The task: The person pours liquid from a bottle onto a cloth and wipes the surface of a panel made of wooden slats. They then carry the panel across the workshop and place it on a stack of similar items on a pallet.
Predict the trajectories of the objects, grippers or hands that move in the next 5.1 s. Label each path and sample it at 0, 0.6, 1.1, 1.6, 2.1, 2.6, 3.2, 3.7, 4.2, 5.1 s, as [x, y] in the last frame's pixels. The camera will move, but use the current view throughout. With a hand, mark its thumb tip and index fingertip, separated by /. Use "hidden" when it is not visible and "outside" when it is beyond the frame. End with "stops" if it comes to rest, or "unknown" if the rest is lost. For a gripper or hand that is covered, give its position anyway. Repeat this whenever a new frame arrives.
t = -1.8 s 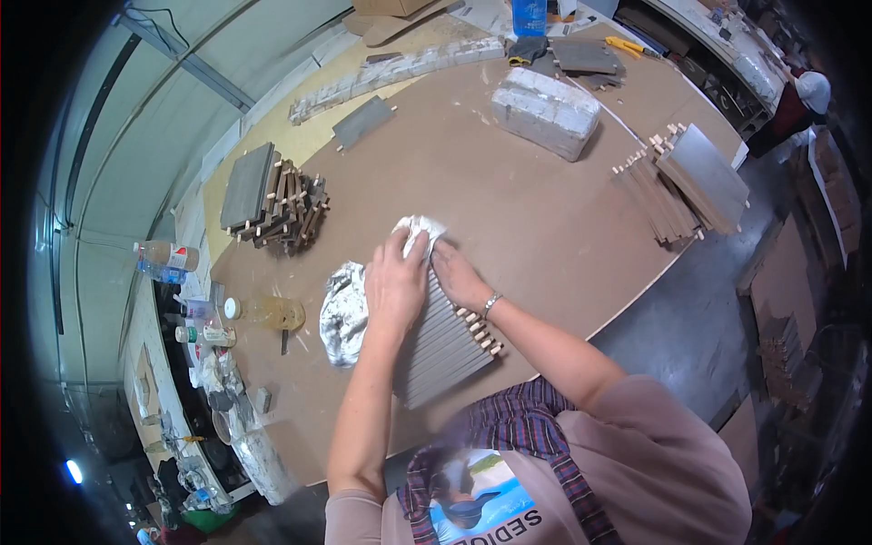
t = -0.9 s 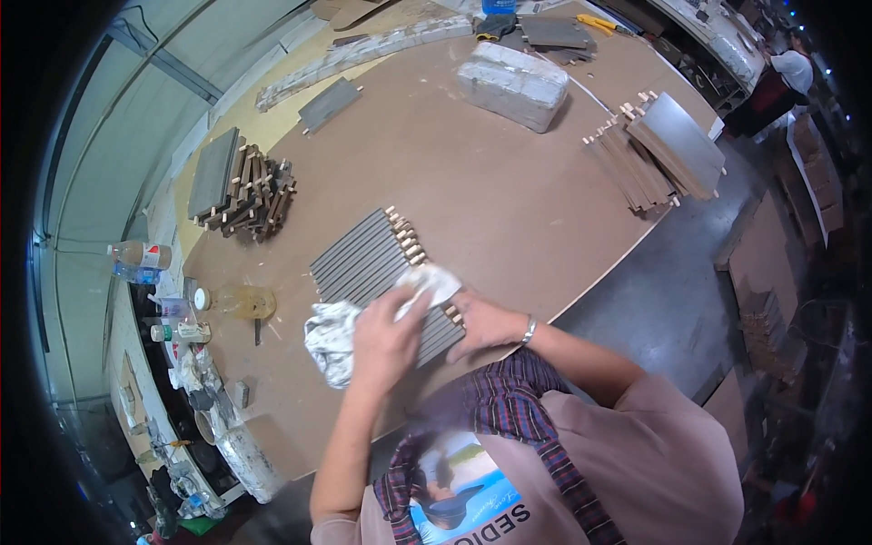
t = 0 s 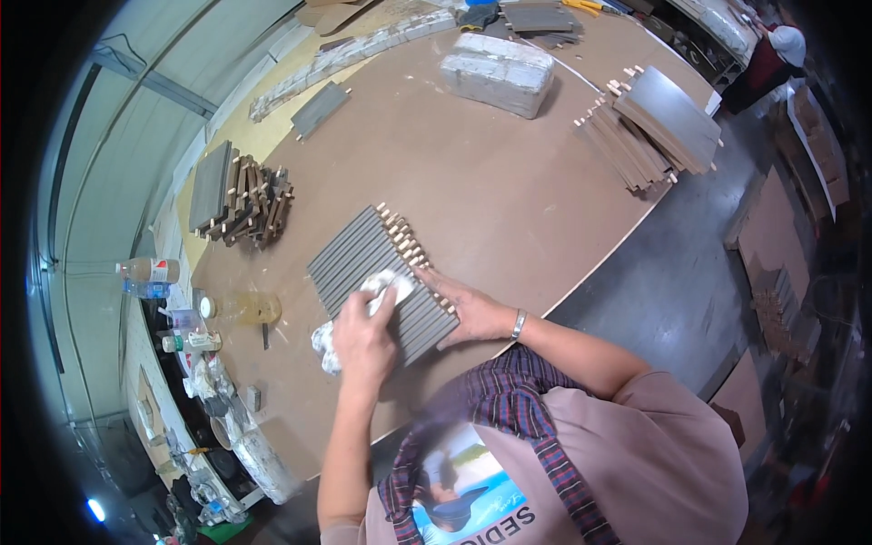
stained white cloth: [357, 313] [341, 335] [328, 363] [353, 363] [362, 348] [354, 384] [299, 384] [295, 373] [280, 370] [288, 362]
left hand: [378, 324]/[393, 293] [393, 344]/[397, 325] [365, 387]/[376, 367] [406, 361]/[415, 333] [416, 347]/[435, 318] [328, 378]/[316, 350] [284, 401]/[284, 401] [300, 396]/[291, 379] [276, 385]/[265, 372] [273, 364]/[271, 346]
right hand: [439, 347]/[416, 269] [447, 342]/[419, 268] [441, 346]/[419, 264] [445, 346]/[421, 266] [443, 334]/[428, 268] [427, 341]/[401, 274] [273, 358]/[280, 351] [259, 339]/[265, 332] [263, 320]/[244, 273] [271, 291]/[258, 292]

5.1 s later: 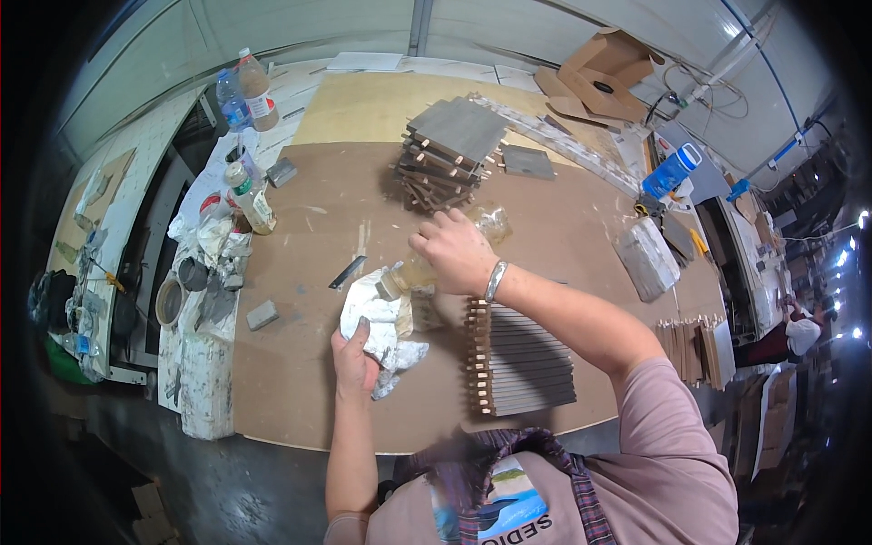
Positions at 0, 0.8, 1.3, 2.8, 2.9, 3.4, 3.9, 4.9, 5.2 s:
stained white cloth: [381, 327] [382, 333] [381, 319] [498, 279] [509, 277] [484, 299] [504, 319] [515, 320] [472, 321]
white-capped bottle of yellow liquid: [439, 256] [431, 263] [398, 228] [421, 238] stops
left hand: [366, 316]/[369, 297] [368, 323]/[371, 304] [367, 347]/[369, 332] [504, 306]/[531, 286] [500, 341]/[532, 327] [462, 347]/[489, 336] [502, 360]/[530, 346] [519, 356]/[548, 346] [458, 360]/[484, 349]
right hand: [440, 261]/[425, 249] [422, 276]/[414, 258] [390, 256]/[391, 209] [540, 279]/[529, 275] [541, 280]/[533, 273] [556, 286]/[538, 276] [543, 280]/[528, 274] [534, 340]/[545, 311] [537, 339]/[544, 311]

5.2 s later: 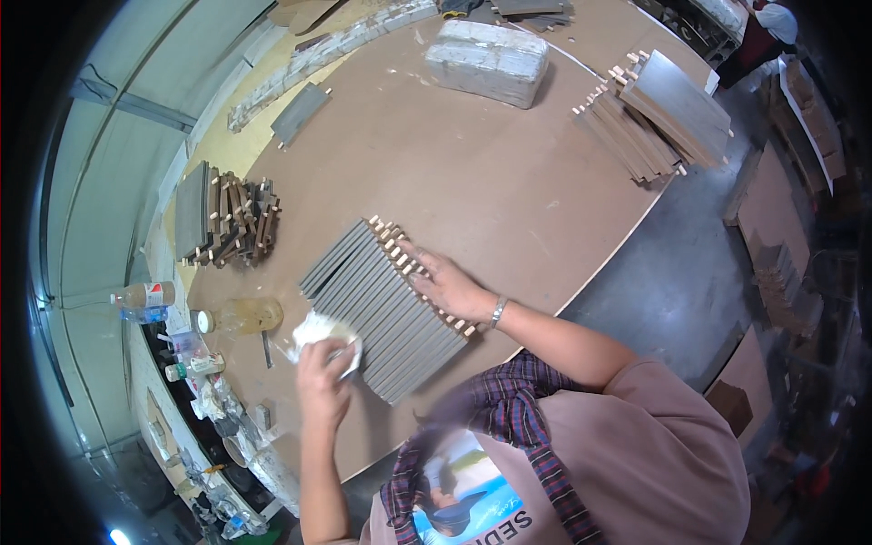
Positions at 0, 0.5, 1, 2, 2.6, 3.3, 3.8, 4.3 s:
stained white cloth: [322, 338] [316, 282] [303, 309] [354, 326] [355, 321] [360, 324] [341, 351] [355, 384]
left hand: [341, 375]/[352, 349] [345, 291]/[349, 259] [304, 315]/[300, 292] [397, 350]/[412, 314] [393, 327]/[397, 296] [405, 367]/[424, 329] [349, 373]/[344, 350] [360, 381]/[361, 372]
right hand: [416, 275]/[404, 240] [356, 211]/[374, 233] [358, 231]/[368, 240] [447, 372]/[420, 284] unknown

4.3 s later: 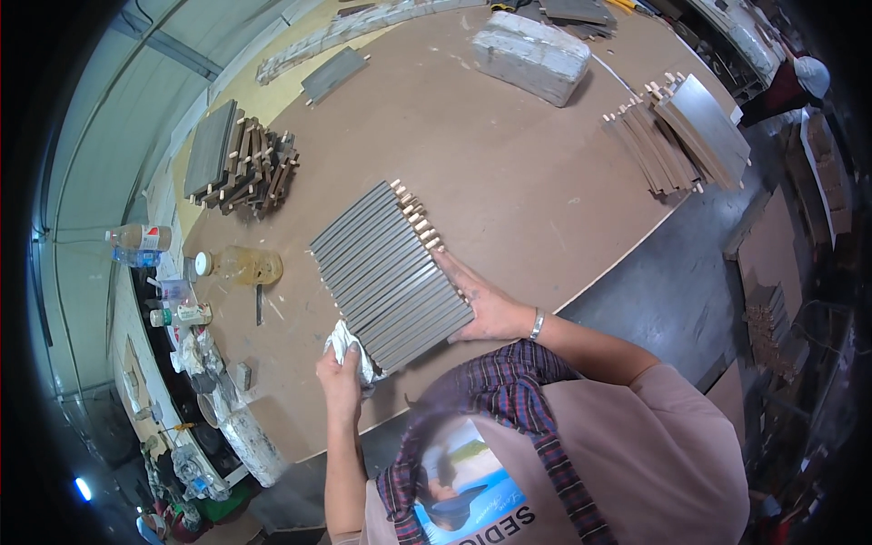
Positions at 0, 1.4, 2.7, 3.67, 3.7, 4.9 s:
stained white cloth: [349, 349] [380, 288] [274, 322] [305, 294] [299, 300] [338, 322]
left hand: [355, 345]/[357, 337] [427, 330]/[448, 295] [276, 340]/[273, 305] [290, 284]/[288, 265] [272, 294]/[271, 277] [383, 318]/[391, 281]
right hand: [450, 341]/[436, 247] [447, 338]/[431, 260] [415, 205]/[405, 174] [394, 188]/[391, 193] [393, 187]/[389, 192] [461, 343]/[452, 255]

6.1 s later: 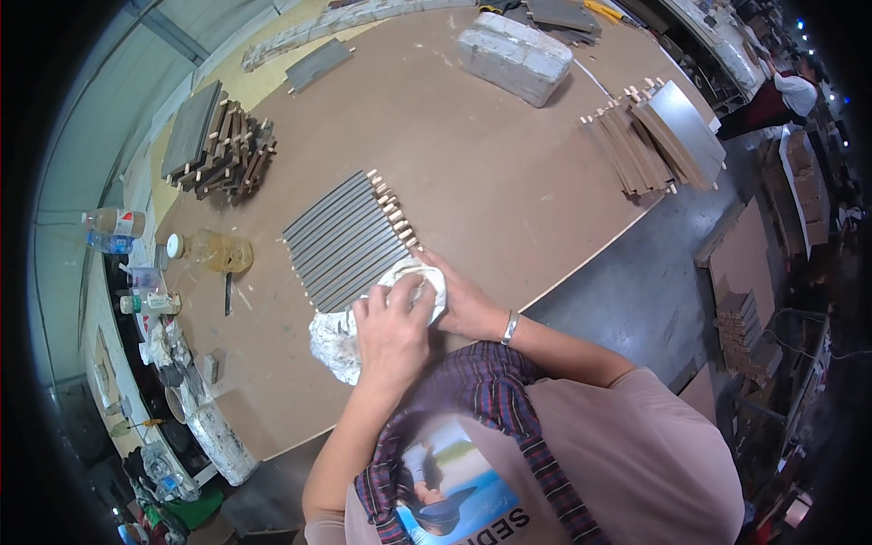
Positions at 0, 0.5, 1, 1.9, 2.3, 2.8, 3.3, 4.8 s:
stained white cloth: [362, 322] [357, 312] [359, 303] [291, 334] [276, 342] [236, 366] [240, 364] [270, 335]
white-capped bottle of yellow liquid: [215, 251] [215, 251] [215, 251] [215, 251] [215, 251] [215, 251] [215, 251] [225, 274]
left hand: [414, 320]/[427, 294] [393, 323]/[406, 294] [396, 317]/[415, 293] [257, 344]/[263, 315] [250, 392]/[236, 378] [198, 404]/[201, 391] [194, 385]/[199, 375] [249, 335]/[230, 311]
right hand: [425, 317]/[417, 247] [425, 317]/[416, 249] [428, 319]/[416, 247] [308, 346]/[306, 332] [242, 272]/[247, 276] [253, 310]/[224, 277] [262, 337]/[250, 327] [252, 282]/[223, 253]

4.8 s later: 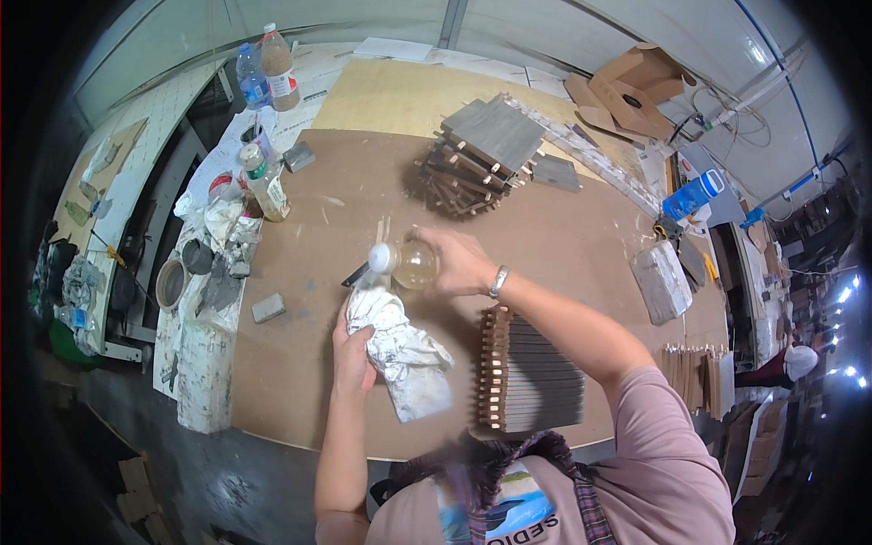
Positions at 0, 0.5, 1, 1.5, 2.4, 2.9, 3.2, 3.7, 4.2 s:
stained white cloth: [398, 347] [412, 349] [412, 349] [404, 352] [524, 322] [509, 339] [511, 341] [453, 327] [520, 345]
white-capped bottle of yellow liquid: [406, 263] [462, 274] [461, 260] [407, 277] [435, 260] stops
left hand: [375, 330]/[365, 290] [382, 317]/[389, 296] [384, 320]/[391, 301] [365, 326]/[375, 306] [550, 347]/[574, 337] [509, 366]/[534, 358] [508, 367]/[537, 356] [433, 348]/[454, 340] [531, 384]/[557, 374]
right hand: [424, 293]/[411, 242] [454, 286]/[441, 270] [451, 268]/[441, 256] [422, 289]/[412, 258] [561, 304]/[550, 294] [573, 316]/[571, 294] [564, 314]/[561, 294] stops

